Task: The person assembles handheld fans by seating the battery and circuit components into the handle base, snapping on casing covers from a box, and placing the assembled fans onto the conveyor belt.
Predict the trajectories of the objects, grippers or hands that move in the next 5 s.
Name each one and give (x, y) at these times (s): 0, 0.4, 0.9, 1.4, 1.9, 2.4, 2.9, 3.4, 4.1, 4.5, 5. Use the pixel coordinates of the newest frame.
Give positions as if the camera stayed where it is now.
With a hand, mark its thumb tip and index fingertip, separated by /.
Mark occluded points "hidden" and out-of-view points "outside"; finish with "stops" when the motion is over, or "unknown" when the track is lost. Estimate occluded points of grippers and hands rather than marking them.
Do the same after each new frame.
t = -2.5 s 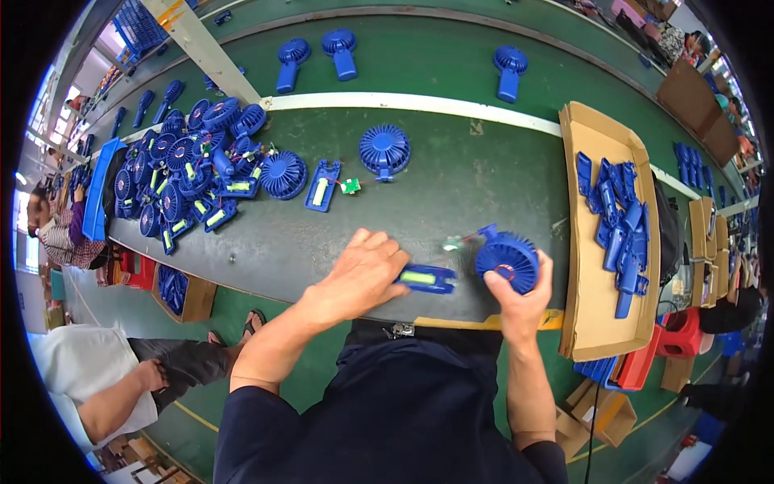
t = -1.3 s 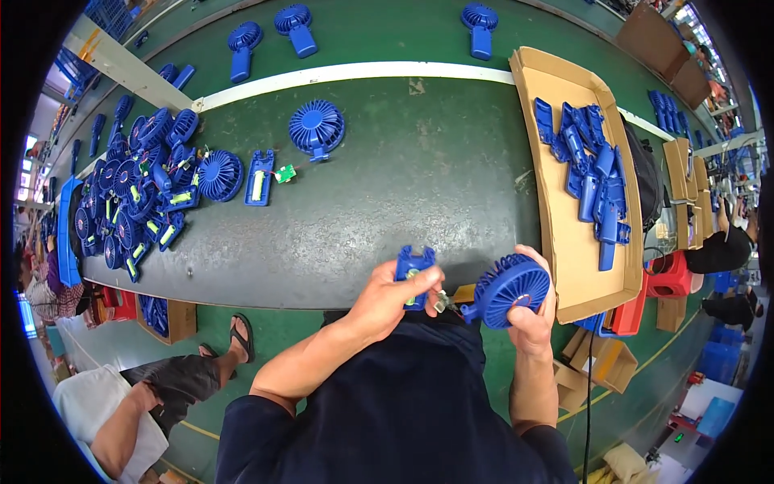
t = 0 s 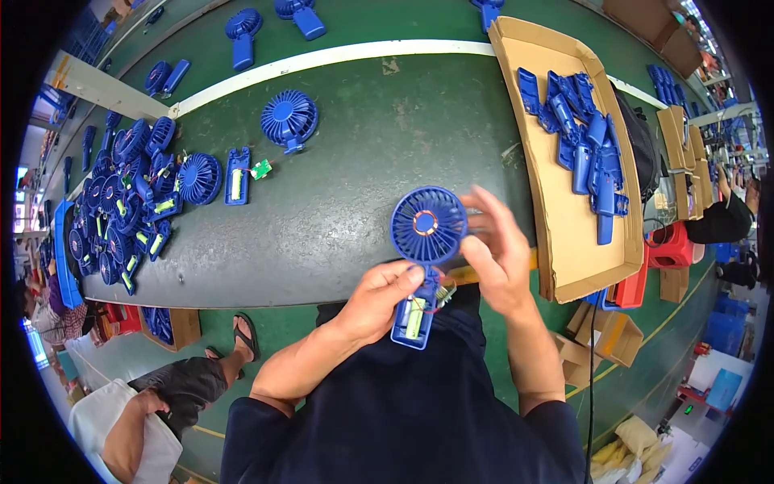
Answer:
round blue fan head: (428, 225) (423, 224) (437, 236) (427, 226) (430, 220) (431, 223) (434, 223) (426, 218) (392, 199) (387, 194) (419, 199)
blue handle base with battery: (415, 310) (416, 305) (423, 308) (428, 303) (428, 302) (434, 300) (436, 302) (431, 298) (434, 243) (428, 234) (446, 247)
left hand: (419, 271)/(441, 278) (417, 263)/(434, 273) (430, 282)/(437, 273) (427, 272)/(433, 274) (428, 263)/(433, 284) (420, 259)/(441, 274) (427, 259)/(446, 275) (431, 257)/(448, 267) (429, 233)/(442, 227) (422, 228)/(438, 220) (441, 246)/(452, 231)
right hand: (454, 250)/(473, 198) (458, 291)/(443, 277) (455, 296)/(451, 289) (446, 295)/(444, 297) (441, 293)/(443, 284) (450, 279)/(451, 272) (455, 280)/(452, 274) (451, 276)/(444, 269) (425, 259)/(430, 253) (430, 251)/(433, 251) (446, 245)/(445, 225)

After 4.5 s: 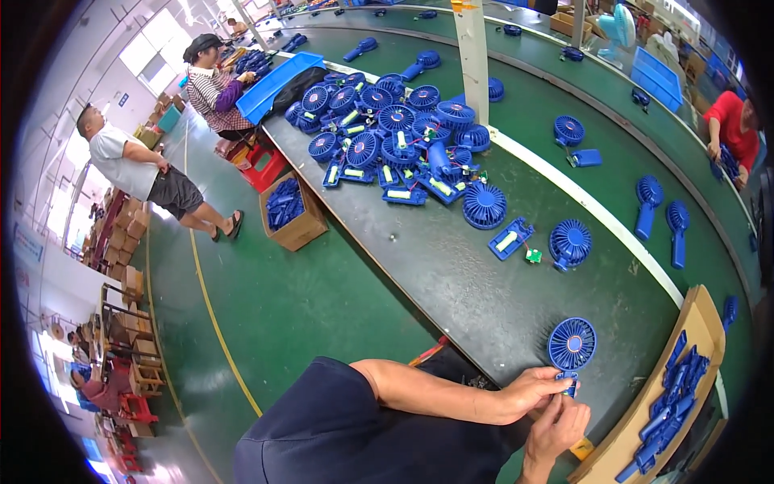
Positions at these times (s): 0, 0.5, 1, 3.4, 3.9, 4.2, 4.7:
round blue fan head: (572, 344) (581, 362) (569, 363) (582, 348) (559, 342) (563, 349) (574, 356)
blue handle base with battery: (567, 386) (564, 402) (539, 412) (555, 404) (544, 401) (554, 405) (565, 407)
blue handle casing cover: hidden hidden hidden hidden (582, 398) (583, 400) (578, 421)
left hand: (568, 380)/(575, 384) (567, 399)/(577, 396) (552, 399)/(555, 401) (572, 375)/(567, 388) (551, 377)/(557, 386) (558, 384)/(564, 389) (564, 382)/(575, 393)

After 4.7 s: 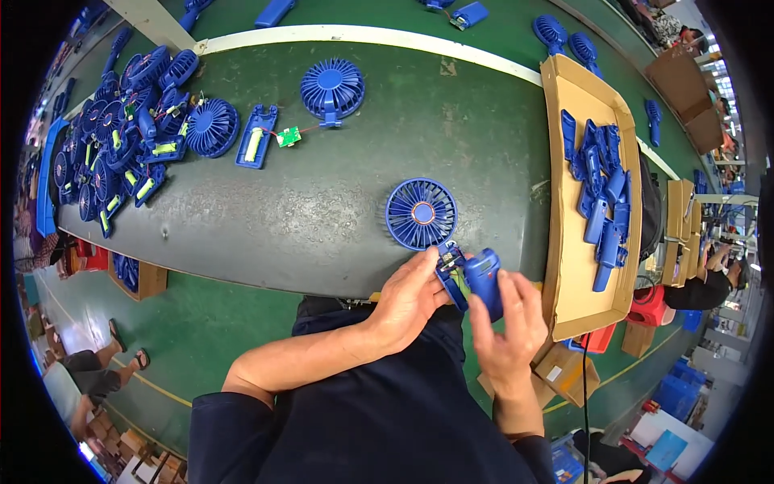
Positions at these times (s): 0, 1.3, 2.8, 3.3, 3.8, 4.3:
round blue fan head: (421, 213) (426, 213) (401, 207) (447, 194) (398, 22) outside
blue handle base with battery: (455, 276) (454, 275) (425, 282) (457, 284) (393, 103) (335, 9)
blue handle casing cover: (484, 284) (459, 274) (430, 282) (461, 281) (394, 101) (335, 9)
left hand: (430, 250)/(456, 252) (431, 252)/(463, 252) (417, 251)/(442, 250) (445, 278)/(471, 252) (389, 98)/(387, 115) outside/(327, 8)
right hand: (478, 296)/(505, 270) (453, 288)/(468, 261) (417, 295)/(437, 268) (476, 285)/(437, 291) (465, 259)/(472, 258) (465, 257)/(472, 260)

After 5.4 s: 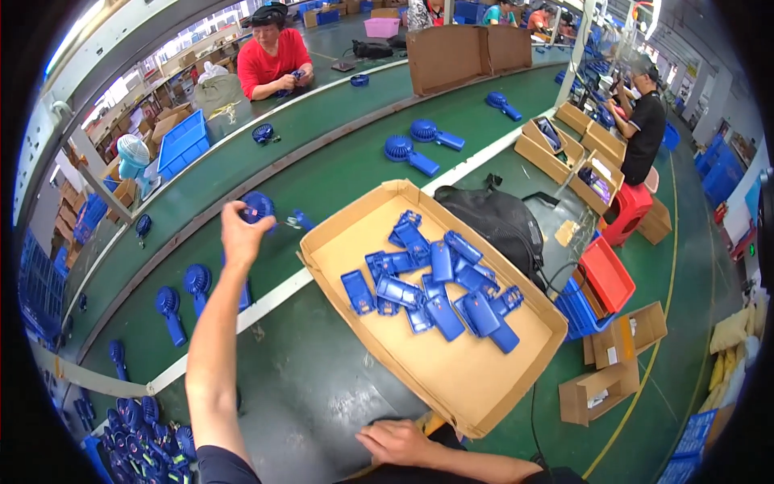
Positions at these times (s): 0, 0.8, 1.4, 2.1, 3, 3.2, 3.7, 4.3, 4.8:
round blue fan head: (256, 211) (311, 429) (342, 385) (373, 463) (360, 427) (361, 438) (322, 427) (351, 429) (362, 425)
blue handle base with battery: (304, 220) (331, 351) (373, 469) (333, 454) (370, 473) (380, 482) (358, 476) (383, 477) (384, 477)
left hand: (269, 220)/(243, 206) (329, 467)/(282, 432) (369, 474)/(368, 455) (330, 458)/(320, 444) (356, 471)/(366, 466) (356, 476)/(374, 468) (318, 459)/(341, 458) (352, 465)/(368, 460) (363, 465)/(373, 461)
right hand: (361, 437)/(368, 435) (320, 467)/(323, 424) (330, 418)/(320, 410) outside/(344, 457) (347, 453)/(346, 428) (347, 463)/(344, 434) (368, 463)/(353, 455) (363, 464)/(351, 463) (371, 461)/(345, 464)

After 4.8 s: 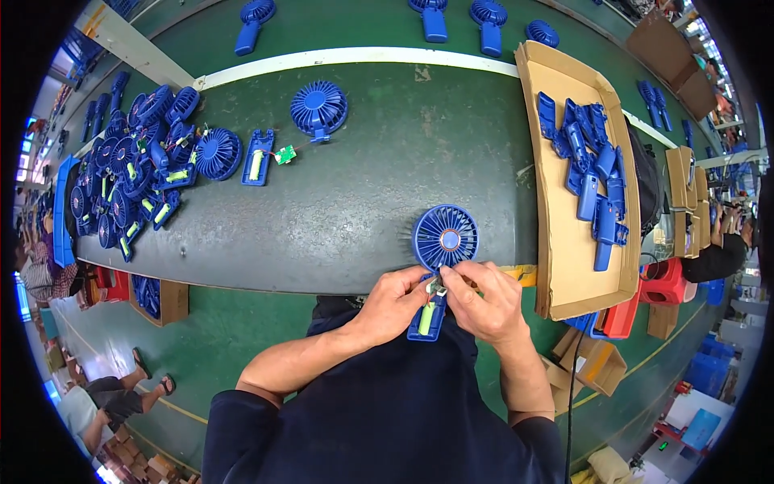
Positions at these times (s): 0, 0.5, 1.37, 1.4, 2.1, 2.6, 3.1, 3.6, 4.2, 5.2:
round blue fan head: (445, 238) (448, 236) (433, 227) (433, 227) (438, 229) (436, 234) (439, 230) (439, 231) (422, 221) (435, 225)
left hand: (432, 282)/(438, 284) (439, 281)/(444, 282) (436, 273)/(451, 274) (436, 272)/(452, 275) (434, 272)/(446, 280) (421, 266)/(441, 280) (425, 264)/(445, 277) (428, 265)/(447, 277) (428, 266)/(437, 275) (432, 267)/(444, 276)
right hand: (456, 282)/(449, 268) (460, 286)/(456, 270) (455, 295)/(457, 292) (456, 294)/(458, 290) (457, 301)/(453, 295) (447, 293)/(453, 286) (455, 286)/(455, 282) (456, 293)/(449, 282) (444, 286)/(451, 278) (445, 283)/(449, 274)

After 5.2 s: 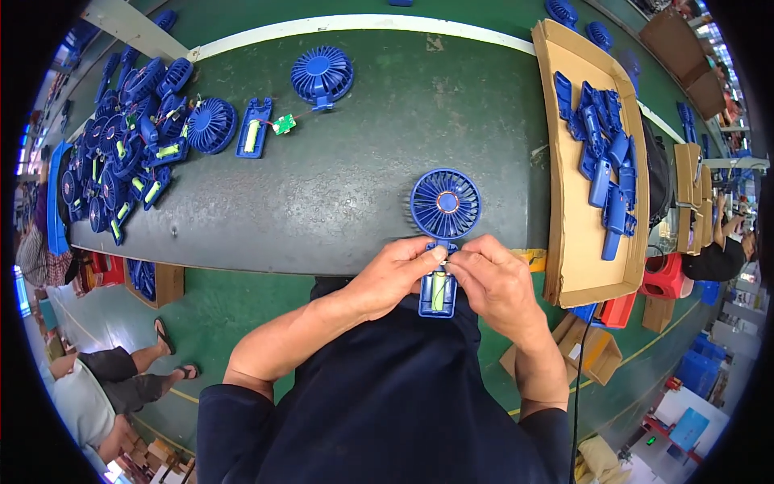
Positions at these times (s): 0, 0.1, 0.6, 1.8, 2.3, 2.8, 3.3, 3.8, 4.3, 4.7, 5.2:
round blue fan head: (445, 203) (446, 204) (454, 210) (458, 209) (458, 210) (459, 209) (447, 197) (426, 183) (419, 184) (416, 180) (423, 181)
blue handle base with battery: (438, 287) (437, 287) (439, 286) (435, 285) (435, 283) (437, 283) (423, 276) (433, 265) stops
blue handle casing cover: (600, 183) (600, 183) (600, 183) (600, 183) (600, 183) (600, 183) (600, 183) (600, 183) (600, 183) (596, 173) (473, 215)
left hand: (441, 248)/(453, 258) (444, 258)/(456, 258) (452, 280)/(460, 263) (445, 282)/(463, 258) (444, 281)/(462, 255) (446, 281)/(463, 254) (439, 244)/(447, 249) (429, 230)/(442, 234) (419, 230)/(433, 232) (425, 226)/(437, 227) (426, 226)/(444, 230)
right hand: (455, 266)/(459, 256) (457, 268)/(458, 259) (467, 278)/(462, 267) (460, 269)/(457, 266) (463, 273)/(460, 264) (465, 276)/(459, 264) (453, 263)/(450, 254) (430, 286)/(443, 248) (439, 285)/(446, 255) (586, 185)/(608, 169) (473, 235)/(490, 203)

